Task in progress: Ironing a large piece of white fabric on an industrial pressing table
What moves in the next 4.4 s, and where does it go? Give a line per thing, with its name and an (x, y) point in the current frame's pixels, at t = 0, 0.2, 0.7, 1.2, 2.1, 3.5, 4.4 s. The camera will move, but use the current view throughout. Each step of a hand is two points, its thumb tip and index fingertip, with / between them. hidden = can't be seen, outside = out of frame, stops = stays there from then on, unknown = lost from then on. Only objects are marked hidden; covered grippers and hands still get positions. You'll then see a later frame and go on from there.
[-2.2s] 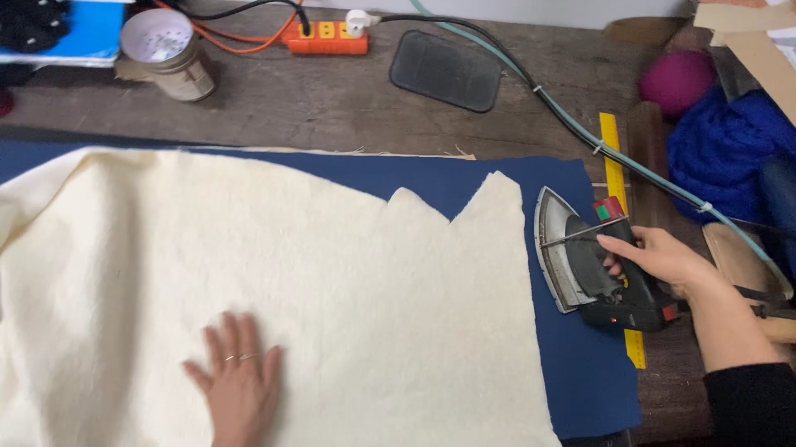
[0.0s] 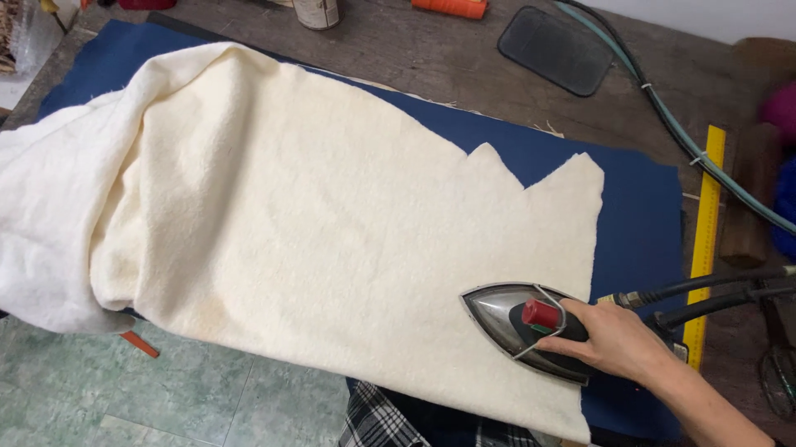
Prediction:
black and silver steam iron: (553, 332) (550, 331) (549, 331) (541, 329) (412, 303) (277, 280) (285, 277)
left hand: outside (435, 318)/(455, 309) (412, 288)/(406, 245) (402, 286)/(393, 243) (290, 271)/(285, 230) (160, 237)/(173, 213) (187, 213)/(202, 196)
right hand: (536, 346)/(562, 332) (532, 346)/(550, 328) (524, 345)/(550, 333) (512, 341)/(543, 335) (389, 316)/(435, 310) (236, 300)/(300, 284) (239, 298)/(300, 289)

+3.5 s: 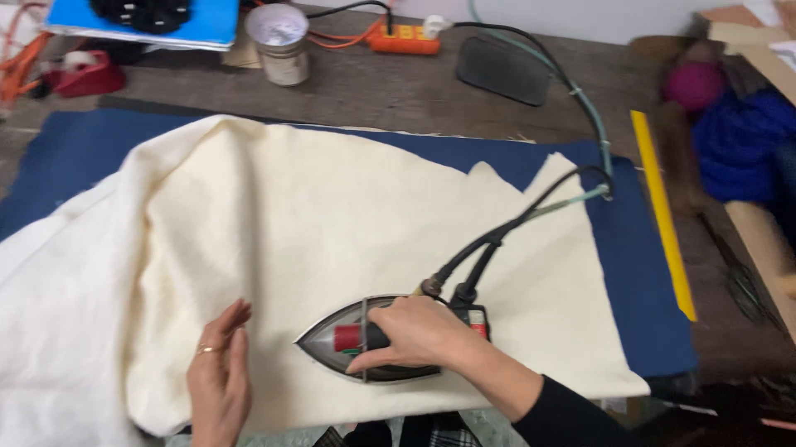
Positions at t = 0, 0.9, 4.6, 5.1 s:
black and silver steam iron: (389, 338) (396, 334) (418, 319) (401, 320)
left hand: (240, 333)/(242, 303) (261, 299)/(267, 277) (396, 307)/(404, 305) (262, 322)/(294, 332)
right hand: (350, 372)/(396, 335) (359, 368)/(399, 340) (650, 307)/(646, 304) (376, 356)/(386, 322)

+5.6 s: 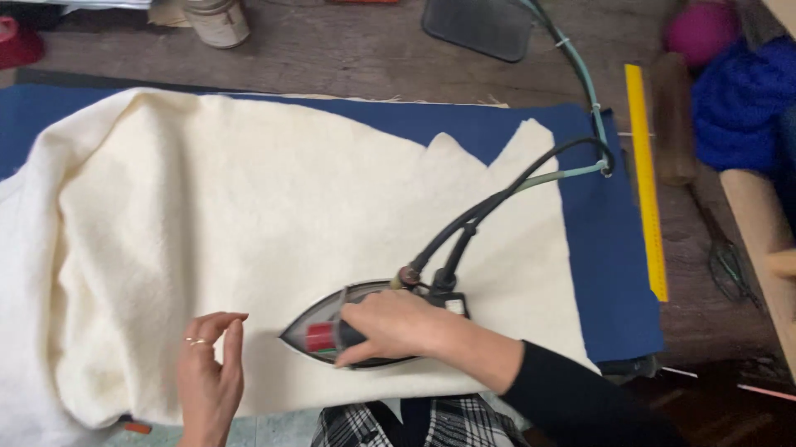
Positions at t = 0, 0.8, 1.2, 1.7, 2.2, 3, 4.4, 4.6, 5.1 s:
black and silver steam iron: (371, 327) (562, 294) (560, 294) (560, 290) (580, 251) (587, 235) (562, 250) (540, 245) (538, 243)
left hand: (236, 325)/(245, 318) (357, 306)/(338, 261) (357, 304)/(338, 260) (354, 302)/(337, 260) (356, 302)/(339, 261) (381, 256)/(367, 219) (323, 264)/(308, 229) (300, 268)/(281, 235) (301, 265)/(280, 234)
right hand: (337, 370)/(366, 331) (540, 323)/(572, 299) (539, 318)/(573, 295) (537, 305)/(573, 290) (562, 234)/(586, 252) (574, 202)/(588, 224) (543, 247)/(563, 245) (525, 248)/(545, 237) (521, 248)/(543, 241)

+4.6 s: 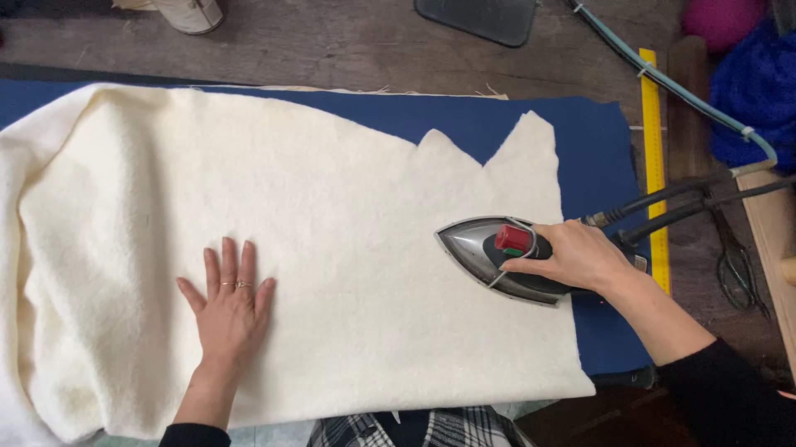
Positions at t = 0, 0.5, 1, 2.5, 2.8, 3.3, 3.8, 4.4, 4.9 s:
black and silver steam iron: (529, 257) (525, 257) (522, 257) (441, 268) (443, 267) (444, 265) (444, 273) (424, 277) (328, 290)
left hand: (271, 279)/(251, 244) (272, 277)/(250, 243) (272, 277)/(250, 243) (271, 278)/(250, 244) (274, 277)/(254, 244) (270, 281)/(248, 243) (275, 283)/(254, 249) (229, 304)/(218, 278) (224, 306)/(215, 281)
right hand: (510, 263)/(534, 248) (506, 263)/(532, 254) (501, 266)/(519, 246) (413, 299)/(446, 265) (417, 289)/(439, 255) (540, 281)/(544, 250) (455, 286)/(461, 250) (403, 297)/(441, 276) (285, 329)/(332, 288)

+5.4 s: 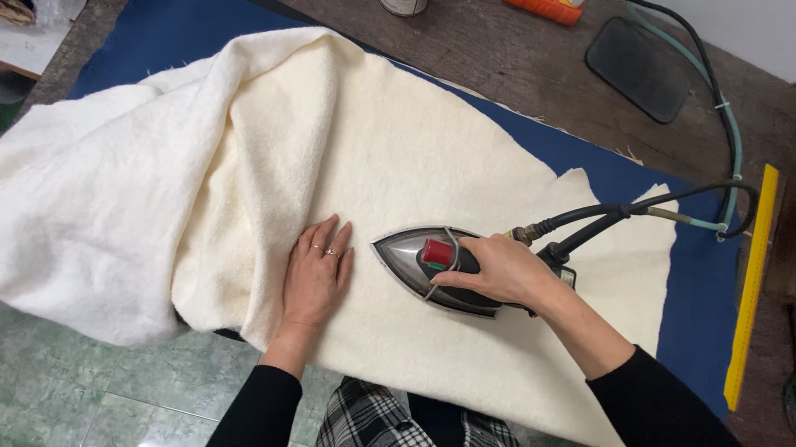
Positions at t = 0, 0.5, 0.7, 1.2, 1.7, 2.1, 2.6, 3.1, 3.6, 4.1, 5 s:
black and silver steam iron: (463, 269) (460, 273) (458, 273) (457, 271) (456, 278) (457, 266) (452, 221) (453, 226) (454, 229) (457, 203) (458, 215)
left hand: (349, 251)/(350, 225) (348, 254)/(346, 228) (348, 254)/(347, 227) (344, 256)/(344, 228) (344, 251)/(341, 224) (346, 251)/(343, 223) (346, 251)/(344, 224) (346, 252)/(344, 226) (378, 255)/(350, 215) (376, 255)/(350, 216) (383, 246)/(360, 211)
right hand: (434, 283)/(462, 263) (431, 281)/(458, 268) (430, 280)/(458, 268) (425, 286)/(449, 261) (426, 300)/(468, 281) (426, 282)/(467, 266) (418, 220)/(464, 219) (417, 228)/(463, 223) (420, 228)/(462, 223) (423, 192)/(473, 192) (431, 197)/(462, 207)

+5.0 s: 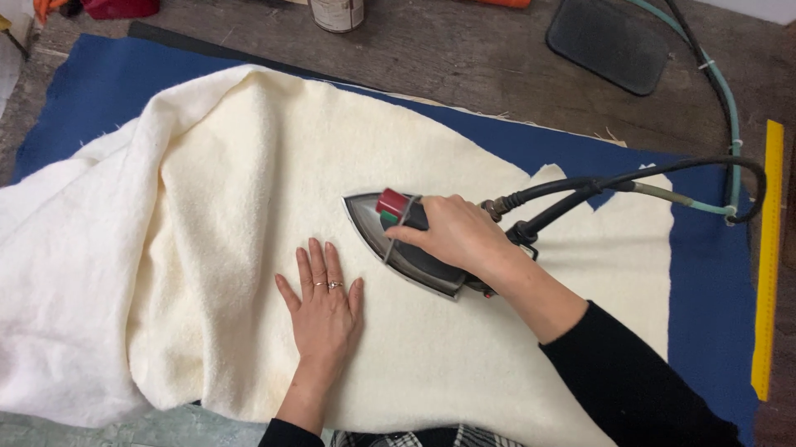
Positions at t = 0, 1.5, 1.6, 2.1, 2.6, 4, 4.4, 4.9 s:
black and silver steam iron: (429, 240) (551, 284) (551, 283) (518, 259) (445, 195) stops
left hand: (359, 281)/(329, 247) (386, 251)/(365, 214) (386, 250)/(365, 213) (385, 249)/(363, 211) (387, 251)/(355, 215) stops
right hand: (390, 232)/(428, 234) (524, 299)/(550, 281) (524, 298)/(551, 280) (485, 270)/(519, 260) (407, 186)/(440, 176) stops

